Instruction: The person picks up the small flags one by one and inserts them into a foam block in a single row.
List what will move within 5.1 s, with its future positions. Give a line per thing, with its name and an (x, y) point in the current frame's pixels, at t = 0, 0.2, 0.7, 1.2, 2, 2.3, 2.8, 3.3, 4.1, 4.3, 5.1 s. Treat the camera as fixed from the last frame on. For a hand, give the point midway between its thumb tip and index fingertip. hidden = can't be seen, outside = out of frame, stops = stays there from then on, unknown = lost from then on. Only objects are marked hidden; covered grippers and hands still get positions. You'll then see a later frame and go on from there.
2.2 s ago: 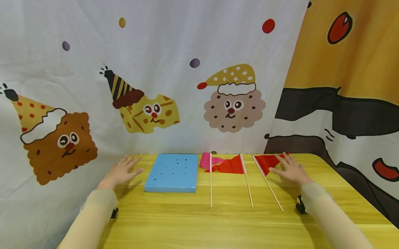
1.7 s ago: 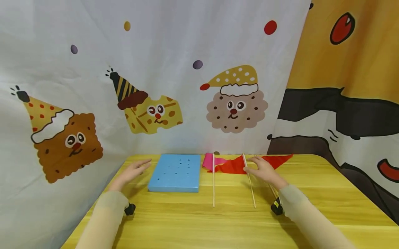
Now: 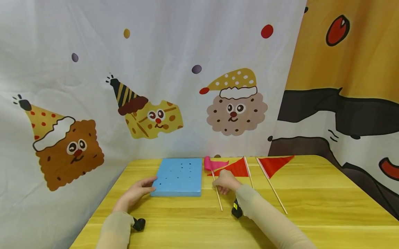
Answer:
pink flag on wooden stick: (213, 172) (213, 171) (215, 169) (207, 157) (188, 134) (187, 132) (183, 135) (181, 136) (168, 141) stops
right hand: (216, 189) (218, 187) (218, 182) (209, 170) (186, 150) (181, 146) (176, 149) (175, 150) (168, 155) (170, 155) (214, 150)

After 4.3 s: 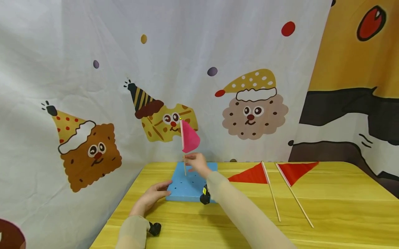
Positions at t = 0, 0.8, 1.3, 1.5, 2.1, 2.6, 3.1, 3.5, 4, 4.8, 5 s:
red flag on wooden stick: (267, 181) (267, 181) (267, 181) (267, 181) (272, 184) (271, 183) (274, 182) (273, 179) (273, 180) (266, 165) (260, 161)
right hand: (185, 159) (230, 154) (263, 173) (270, 180) (273, 191) (273, 192) (273, 188) (271, 183) (270, 184) (262, 165) (257, 161)

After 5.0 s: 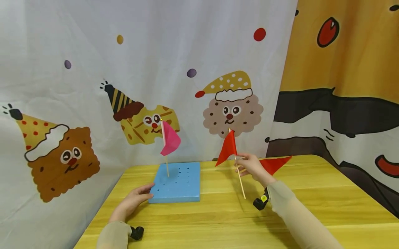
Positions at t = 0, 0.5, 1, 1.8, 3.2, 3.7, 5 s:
red flag on wooden stick: (236, 156) (214, 151) (197, 144) (187, 140) (180, 141) (178, 143) (179, 145)
right hand: (237, 158) (216, 151) (197, 148) (186, 145) (179, 147) (178, 150) (178, 153)

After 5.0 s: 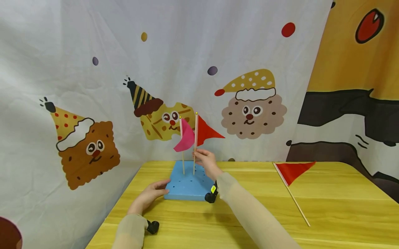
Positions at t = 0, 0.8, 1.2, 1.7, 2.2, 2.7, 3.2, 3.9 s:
right hand: (195, 152) (194, 154) (195, 152) (206, 152) (242, 155) (280, 168) (290, 190) (292, 191)

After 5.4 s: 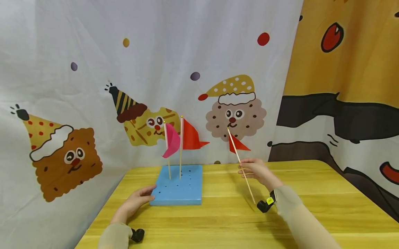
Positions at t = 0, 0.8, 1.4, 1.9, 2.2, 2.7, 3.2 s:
red flag on wooden stick: (238, 155) (208, 144) (197, 140) (194, 140) stops
right hand: (241, 164) (207, 151) (195, 148) (192, 148) (192, 149) (192, 153) (192, 155)

